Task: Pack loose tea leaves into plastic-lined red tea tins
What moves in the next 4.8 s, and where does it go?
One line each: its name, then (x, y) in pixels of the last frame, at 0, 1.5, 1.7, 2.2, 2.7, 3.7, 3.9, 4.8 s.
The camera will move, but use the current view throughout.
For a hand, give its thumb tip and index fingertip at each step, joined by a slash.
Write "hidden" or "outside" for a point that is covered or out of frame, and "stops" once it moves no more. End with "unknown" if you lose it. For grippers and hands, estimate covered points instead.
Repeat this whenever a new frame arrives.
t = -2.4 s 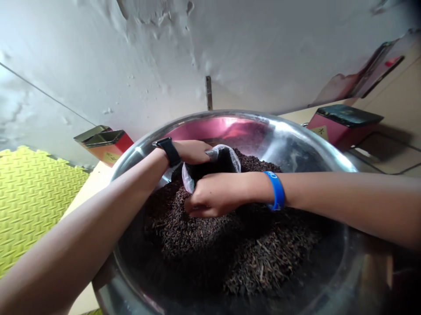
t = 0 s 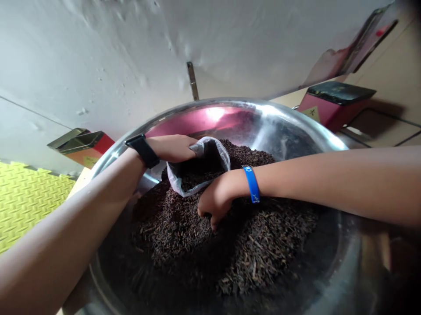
red tea tin with plastic liner: (199, 169) (198, 165) (198, 166) (199, 162) (201, 154) (202, 152) (203, 152) (192, 160)
right hand: (214, 232)/(212, 220) (175, 236)/(177, 221) (179, 236)/(179, 225) (177, 225)/(175, 222) (169, 192)/(176, 188) (174, 185)/(183, 185) (177, 188)/(183, 188) (196, 200)/(195, 198)

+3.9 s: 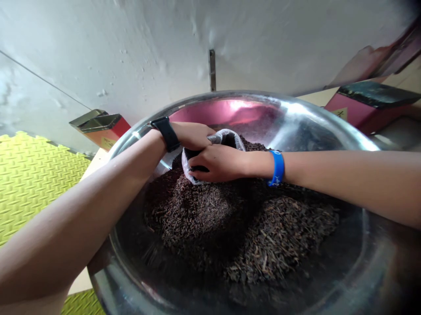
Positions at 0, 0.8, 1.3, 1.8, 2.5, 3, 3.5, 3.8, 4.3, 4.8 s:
red tea tin with plastic liner: (220, 143) (209, 149) (202, 153) (210, 148) (211, 154) (211, 154) (213, 154) (215, 154) (214, 164) (213, 163)
right hand: (194, 174)/(198, 176) (212, 189)/(210, 187) (204, 184)/(198, 178) (191, 182)/(190, 179) (192, 197)/(200, 196) (197, 199)/(204, 198) (206, 198)/(210, 195) (200, 200)/(201, 200) (221, 269)/(197, 233) (221, 252)/(205, 238)

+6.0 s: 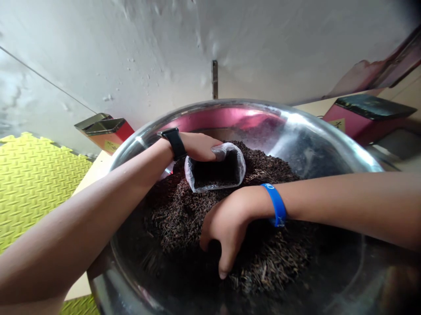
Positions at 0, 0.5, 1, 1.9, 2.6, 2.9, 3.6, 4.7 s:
right hand: (229, 282)/(214, 257) (230, 260)/(219, 241) (243, 257)/(219, 234) (250, 280)/(230, 249) (247, 279)/(233, 248) (248, 278)/(233, 247) (233, 248)/(228, 230) (236, 285)/(216, 247)

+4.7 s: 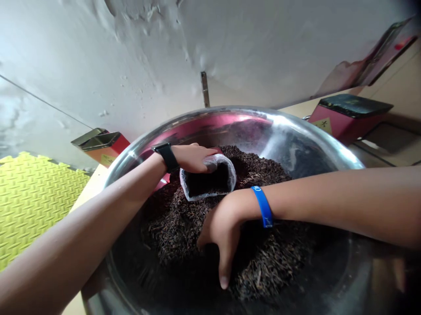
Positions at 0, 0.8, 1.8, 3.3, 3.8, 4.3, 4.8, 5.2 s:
red tea tin with plastic liner: (208, 179) (207, 174) (208, 175) (193, 151) (199, 165) (197, 168) (205, 159) (204, 152)
left hand: (212, 171)/(221, 161) (209, 173)/(219, 161) (206, 173)/(220, 160) (180, 130)/(176, 139) (193, 142)/(186, 147) (196, 145)/(189, 151) stops
right hand: (230, 293)/(213, 255) (189, 218)/(194, 208) (189, 206)/(191, 199) (212, 285)/(192, 245) (173, 165)/(178, 161) (179, 171)/(182, 171) (213, 272)/(203, 242) (163, 201)/(168, 195)

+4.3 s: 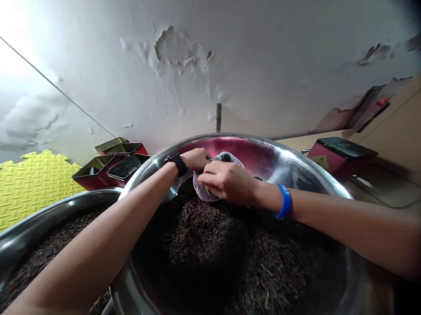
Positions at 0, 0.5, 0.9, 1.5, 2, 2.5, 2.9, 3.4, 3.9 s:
red tea tin with plastic liner: (212, 186) (219, 179) (220, 172) (217, 178) (216, 178) (212, 186) (217, 178) stops
right hand: (204, 187)/(203, 187) (224, 289)/(211, 259) (193, 211)/(192, 207) (202, 256)/(195, 245) (214, 294)/(216, 280) (203, 184)/(204, 182) (205, 248)/(199, 219) (193, 226)/(186, 217) (192, 238)/(190, 235)

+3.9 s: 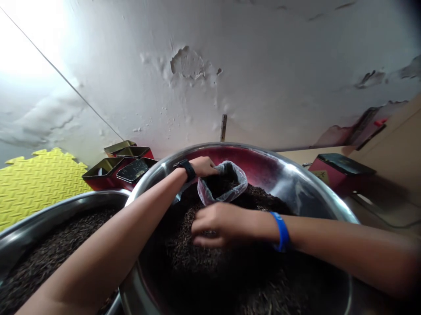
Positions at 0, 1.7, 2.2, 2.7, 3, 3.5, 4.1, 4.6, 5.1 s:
left hand: (221, 173)/(212, 178) (221, 176)/(212, 178) (220, 177)/(212, 179) (219, 176)/(211, 179) (221, 176)/(210, 178) (216, 180)/(219, 178) (206, 177)/(216, 176) (211, 172)/(211, 173) (210, 157)/(210, 153)
right hand: (200, 243)/(198, 241) (218, 279)/(205, 243) (205, 209)/(202, 199) (216, 189)/(215, 188) (219, 277)/(204, 241) (202, 214)/(202, 210) (236, 177)/(219, 178) (230, 163)/(230, 169) (228, 158)/(227, 160)

